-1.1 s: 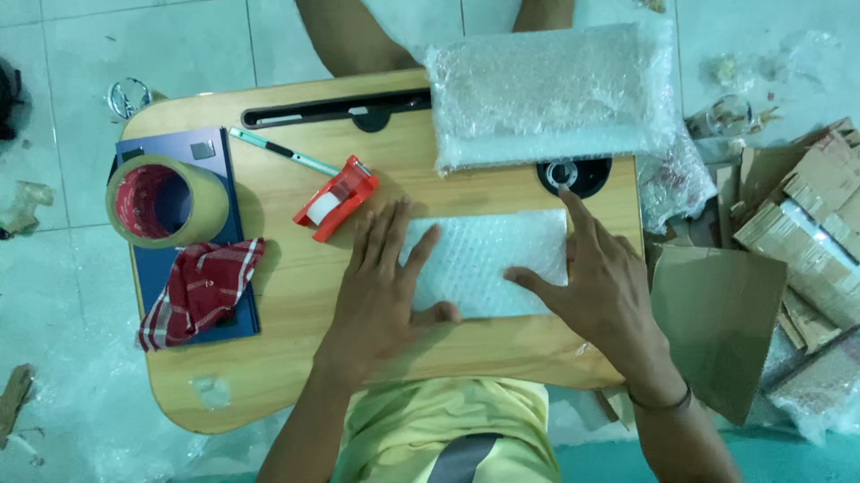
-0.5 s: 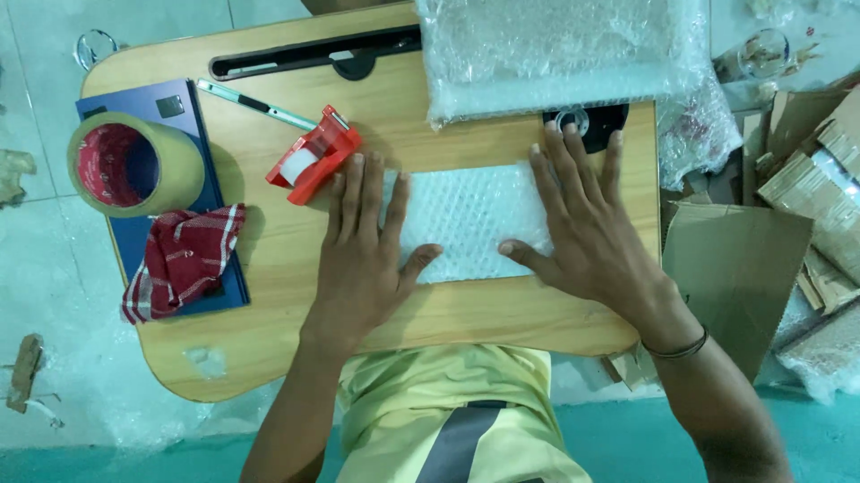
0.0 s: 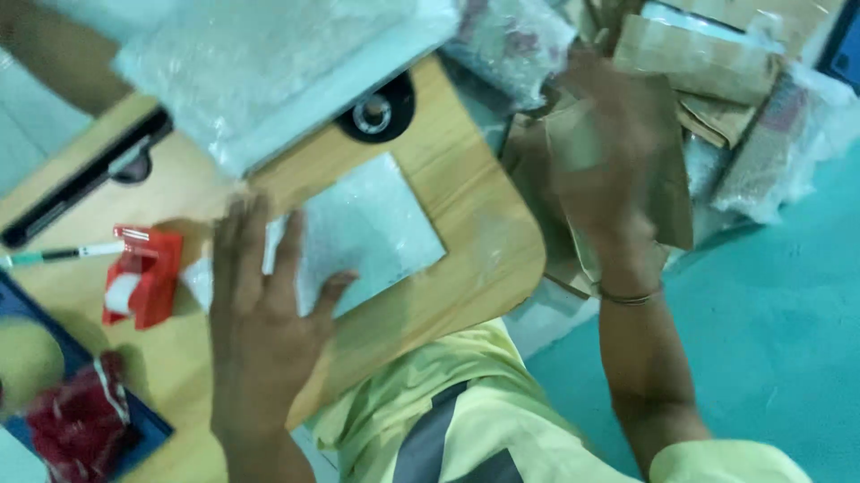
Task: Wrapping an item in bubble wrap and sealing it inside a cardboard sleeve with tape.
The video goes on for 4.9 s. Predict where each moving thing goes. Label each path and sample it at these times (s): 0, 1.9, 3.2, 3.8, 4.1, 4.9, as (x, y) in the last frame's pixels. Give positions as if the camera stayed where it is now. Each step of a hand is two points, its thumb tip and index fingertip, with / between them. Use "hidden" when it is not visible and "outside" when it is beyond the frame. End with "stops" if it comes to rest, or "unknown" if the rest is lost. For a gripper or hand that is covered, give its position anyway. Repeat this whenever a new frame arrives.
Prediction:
small bubble-wrapped flat item: (329, 244) (320, 291) (305, 263) (339, 276) (339, 276) hidden
brown cardboard sheet with blue lettering: (618, 181) (499, 134) (332, 257) (349, 244) (343, 251) (334, 245)
left hand: (357, 269)/(304, 213) (349, 344)/(302, 252) (330, 331)/(295, 276) (333, 339)/(270, 249) (327, 317)/(284, 267) (306, 303)/(276, 265)
right hand: (534, 141)/(558, 86) (539, 31)/outside (330, 278)/(276, 202) (404, 314)/(311, 232) (376, 287)/(322, 240) (349, 291)/(320, 242)

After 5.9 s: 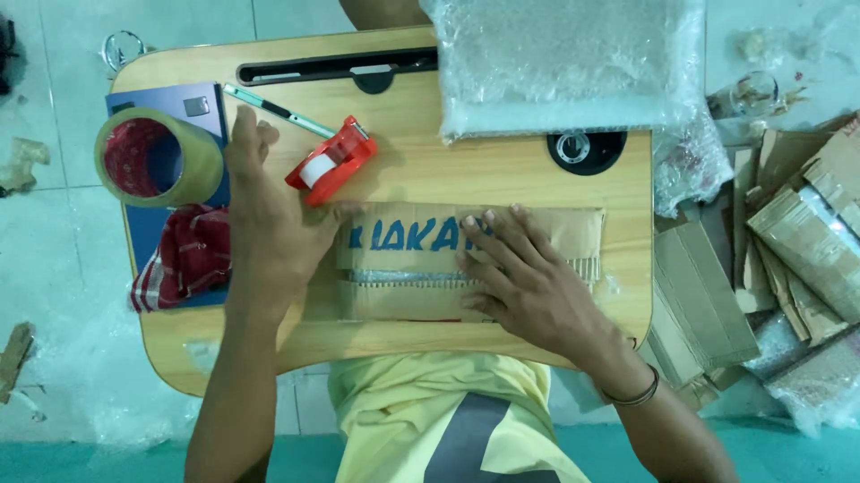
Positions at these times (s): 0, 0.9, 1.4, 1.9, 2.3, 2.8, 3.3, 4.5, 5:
red tape dispenser: (331, 161) (438, 246) (441, 249) (454, 270) (444, 277) (456, 289) (463, 293) (413, 265) (425, 270)
left hand: (369, 208)/(252, 113) (440, 268)/(429, 228) (441, 268)/(438, 236) (454, 297)/(447, 247) (455, 315)/(436, 266) (459, 325)/(458, 273) (461, 315)/(479, 259) (418, 296)/(383, 241) (433, 293)/(404, 255)
right hand: (464, 303)/(461, 257) (494, 260)/(492, 239) (489, 244)/(492, 240) (537, 279)/(547, 276) (553, 246)/(550, 218) (591, 295)/(587, 298) (596, 288)/(595, 293) (546, 236)/(548, 237) (574, 245)/(573, 247)

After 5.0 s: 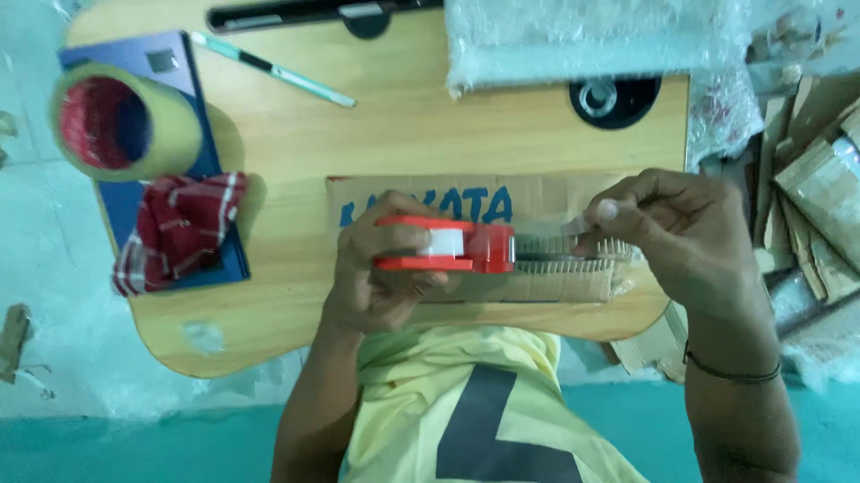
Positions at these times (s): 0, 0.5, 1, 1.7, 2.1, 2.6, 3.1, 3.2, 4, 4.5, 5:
red tape dispenser: (446, 246) (441, 238) (436, 236) (443, 247) (441, 245) (444, 245) (449, 243) (448, 243) (447, 232) (463, 230) (468, 233)
left hand: (454, 271)/(426, 232) (450, 274)/(421, 231) (438, 278)/(405, 235) (442, 285)/(416, 241) (441, 282)/(422, 238) (448, 283)/(406, 245) (462, 275)/(413, 254) (455, 269)/(411, 257) (453, 257)/(402, 245) (460, 254)/(449, 248) (464, 269)/(439, 258)
right hand: (614, 216)/(611, 218) (608, 227)/(616, 231) (581, 226)/(597, 245) (584, 241)/(598, 240) (587, 241)/(602, 247) (537, 251)/(569, 257) (499, 252)/(528, 246) (498, 250)/(520, 245) (477, 242)/(474, 235) (495, 228)/(491, 225) (488, 246)/(508, 224)

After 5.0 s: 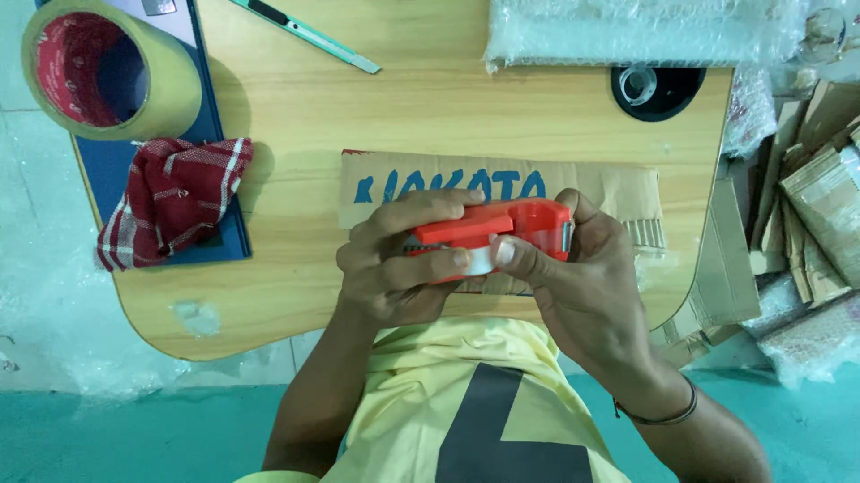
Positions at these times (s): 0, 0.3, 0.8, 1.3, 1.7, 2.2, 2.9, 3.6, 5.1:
red tape dispenser: (492, 237) (489, 237) (475, 245) (435, 235) (359, 99) stops
large roll of clear packing tape: (112, 70) (112, 70) (112, 70) (112, 70) (112, 70) (117, 68) (514, 169) (524, 186) (558, 218)
left hand: (483, 274)/(464, 264) (481, 273)/(460, 261) (460, 290)/(416, 255) (418, 266)/(367, 194) (356, 136)/(329, 63) (189, 122)/(133, 65) (476, 263)/(482, 242) (521, 280)/(523, 259) (506, 263)/(541, 282)
right hand: (515, 254)/(536, 232) (545, 237)/(537, 223) (587, 216)/(534, 182) (530, 230)/(515, 200) (553, 204)/(529, 181) (641, 191)/(651, 175) (673, 256)/(617, 174) (560, 272)/(566, 234) (630, 268)/(587, 232)

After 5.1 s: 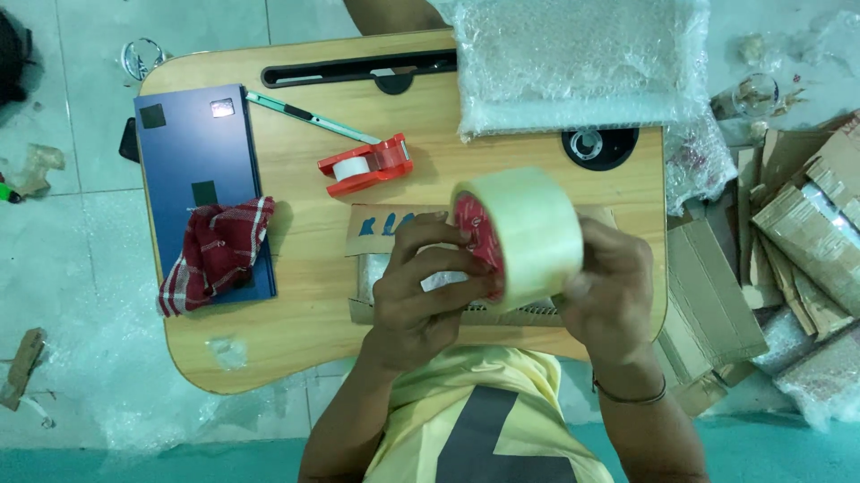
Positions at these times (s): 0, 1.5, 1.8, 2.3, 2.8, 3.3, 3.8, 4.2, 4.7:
large roll of clear packing tape: (517, 239) (495, 205) (493, 205) (488, 203) (484, 206) (485, 200) (481, 197) (475, 193) (488, 181)
left hand: (475, 275)/(504, 287) (478, 268)/(484, 265) (473, 260)/(480, 264) (475, 256)/(477, 260) (461, 256)/(475, 268) (468, 252)/(471, 258) (466, 252)/(468, 252) (455, 243)/(462, 246) (492, 244)/(492, 224)
right hand: (574, 271)/(542, 248) (524, 257)/(515, 239) (519, 267)/(512, 242) (528, 248)/(500, 234) (521, 261)/(498, 247) (521, 257)/(500, 228) (542, 241)/(502, 227) (532, 242)/(499, 220) (534, 235)/(512, 190)

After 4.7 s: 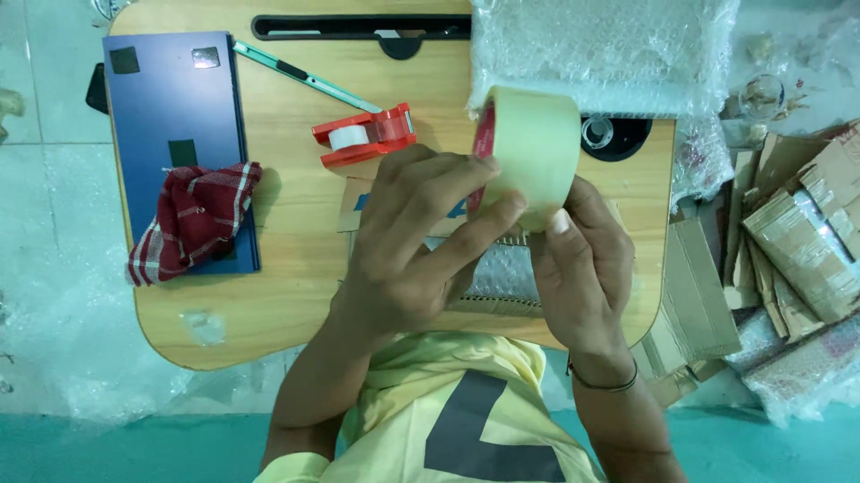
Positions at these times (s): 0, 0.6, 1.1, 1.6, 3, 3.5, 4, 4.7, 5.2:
large roll of clear packing tape: (524, 158) (523, 162) (515, 163) (516, 165) (572, 184) (554, 195) (556, 263) (523, 341) (534, 355)
left hand: (515, 228)/(521, 207) (512, 211)/(521, 193) (503, 194)/(498, 200) (503, 197)/(491, 199) (530, 267)/(537, 272) (527, 266)/(534, 264) (505, 272)/(521, 268) (388, 391)/(375, 392) (424, 323)/(407, 320)
right hand: (559, 222)/(538, 172) (536, 254)/(529, 159) (497, 256)/(503, 171) (495, 251)/(514, 181) (559, 260)/(588, 195) (543, 273)/(569, 206) (506, 311)/(539, 312) (484, 442)/(523, 385) (516, 418)/(541, 361)

